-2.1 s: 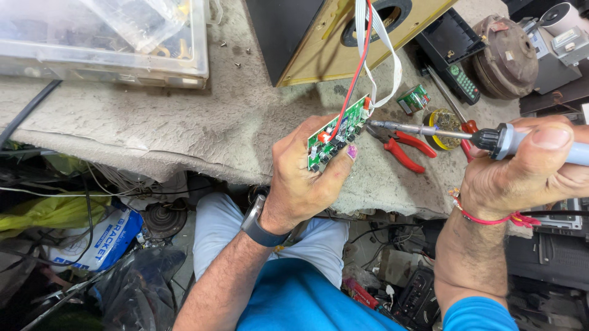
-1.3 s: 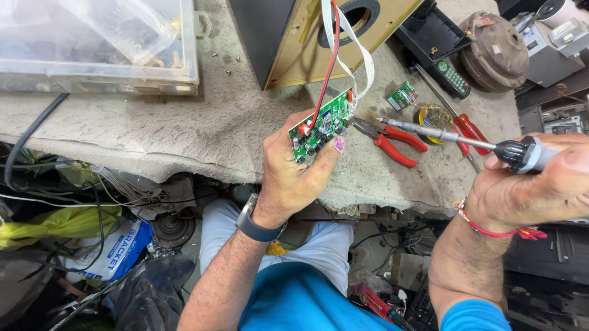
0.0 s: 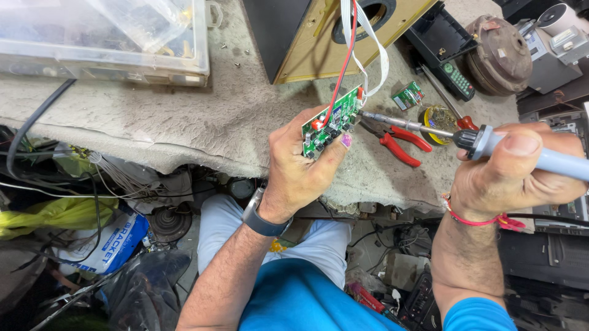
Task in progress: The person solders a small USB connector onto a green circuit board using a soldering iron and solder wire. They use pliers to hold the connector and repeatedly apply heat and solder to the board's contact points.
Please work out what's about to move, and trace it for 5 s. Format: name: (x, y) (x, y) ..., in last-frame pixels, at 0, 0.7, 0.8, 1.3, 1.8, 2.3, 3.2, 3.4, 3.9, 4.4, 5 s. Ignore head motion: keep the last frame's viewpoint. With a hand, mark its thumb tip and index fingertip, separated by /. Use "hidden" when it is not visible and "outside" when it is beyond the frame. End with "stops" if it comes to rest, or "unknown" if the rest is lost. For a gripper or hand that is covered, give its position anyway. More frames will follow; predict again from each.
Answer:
green circuit board with wires: (332, 122) (330, 121) (329, 118) (330, 119) (330, 119) (331, 118) (331, 118) (331, 119) (330, 115) (325, 114) (299, 114)
soldering iron with gray-blue handle: (469, 140) (461, 148) (480, 151) (500, 156) (477, 144) (471, 141) (463, 145) (457, 145) (462, 128) (553, 208) (453, 190)
left hand: (345, 137)/(338, 109) (345, 135)/(337, 107) (346, 134)/(336, 108) (348, 136)/(338, 107) (348, 137)/(340, 108) (347, 137)/(339, 110) (348, 134)/(338, 106) (348, 133)/(340, 105) (346, 132)/(336, 103) (345, 137)/(328, 113) (323, 139)/(311, 120)
right hand: (521, 145)/(510, 148) (512, 153)/(509, 155) (545, 162)/(527, 162) (571, 162)/(542, 160) (536, 150)/(528, 156) (527, 141)/(523, 151) (514, 150)/(511, 156) (513, 143)/(511, 152) (530, 121)/(513, 139) outside/(549, 225) (438, 203)/(458, 200)

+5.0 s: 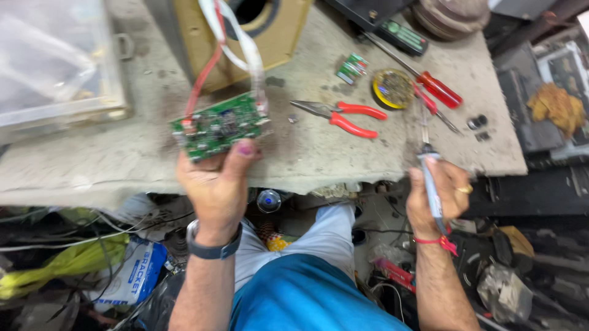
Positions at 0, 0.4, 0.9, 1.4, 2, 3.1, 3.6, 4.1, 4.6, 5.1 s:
green circuit board with wires: (219, 126) (184, 87) (172, 83) (177, 86) (179, 89) (180, 90) (173, 91) (180, 91) (173, 104) (187, 103)
soldering iron with gray-blue handle: (427, 154) (449, 180) (385, 172) (330, 148) (327, 142) (442, 176) (460, 136) (451, 101) (392, 158) (338, 152)
left hand: (247, 143)/(237, 127) (174, 102)/(198, 100) (175, 107)/(190, 114) (187, 114)/(191, 110) (192, 118)/(189, 102) (191, 111)/(195, 115) (183, 111)/(190, 113) (190, 113)/(196, 118) (182, 126)/(189, 117) (198, 125)/(190, 127)
right hand: (415, 172)/(433, 164) (425, 190)/(445, 182) (414, 191)/(413, 173) (350, 162)/(350, 145) (349, 155)/(347, 140) (423, 189)/(445, 185) (481, 143)/(478, 144) (467, 100)/(471, 99) (425, 172)/(422, 155) (364, 162)/(362, 146)

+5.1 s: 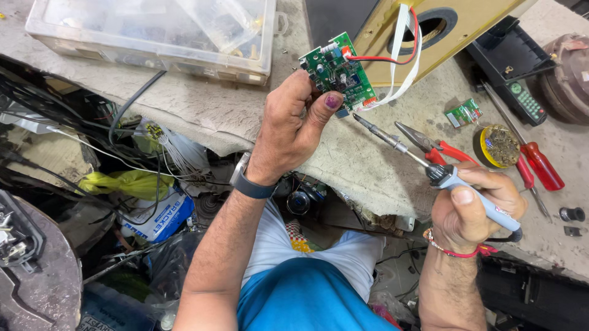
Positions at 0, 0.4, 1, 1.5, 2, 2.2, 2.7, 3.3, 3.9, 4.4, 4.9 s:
green circuit board with wires: (338, 74) (342, 75) (339, 74) (340, 74) (341, 77) (334, 77) (346, 71) (328, 77) (334, 80) (338, 85) (340, 87)
soldering iron with gray-blue handle: (438, 172) (437, 169) (439, 171) (437, 167) (439, 181) (483, 210) (506, 224) (442, 210) (421, 198) (401, 201) (399, 194)
left hand: (340, 97)/(323, 96) (343, 100)/(323, 99) (343, 99)/(333, 93) (342, 99)/(331, 90) (344, 101)/(338, 86) (336, 99)/(334, 93) (352, 96)/(344, 90) (331, 101)/(325, 91) (337, 107)/(333, 85) (343, 109)/(335, 91) (343, 109)/(340, 89)
right hand: (467, 191)/(465, 175) (469, 186)/(467, 171) (469, 190)/(469, 175) (469, 187)/(469, 172) (470, 203)/(471, 187) (512, 234)/(518, 217) (484, 238)/(508, 240) (469, 234)/(476, 221) (426, 217)/(456, 206) (400, 217)/(416, 219) (398, 213)/(412, 214)

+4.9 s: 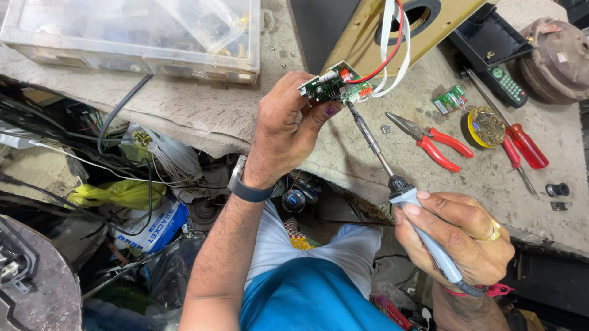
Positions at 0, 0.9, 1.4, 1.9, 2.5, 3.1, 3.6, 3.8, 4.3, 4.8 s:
green circuit board with wires: (335, 85) (324, 73) (321, 76) (318, 79) (319, 94) (337, 102) stops
soldering iron with gray-blue handle: (399, 186) (442, 233) (497, 217) (500, 217) (506, 222) (512, 178) (466, 113) (461, 111) stops
left hand: (339, 107)/(335, 87) (327, 98)/(328, 75) (322, 95)/(292, 34) (320, 98)/(299, 47) (325, 104)/(307, 94) (338, 122)/(326, 92) (338, 126)/(330, 93) stops
right hand: (399, 204)/(414, 205) (422, 246)/(454, 258) (472, 236)/(495, 233) (470, 233)/(494, 231) (486, 241)/(511, 239) (564, 217)/(536, 191) (508, 134)/(518, 123) (500, 129)/(510, 119) (488, 123)/(506, 117) (491, 123)/(514, 116)

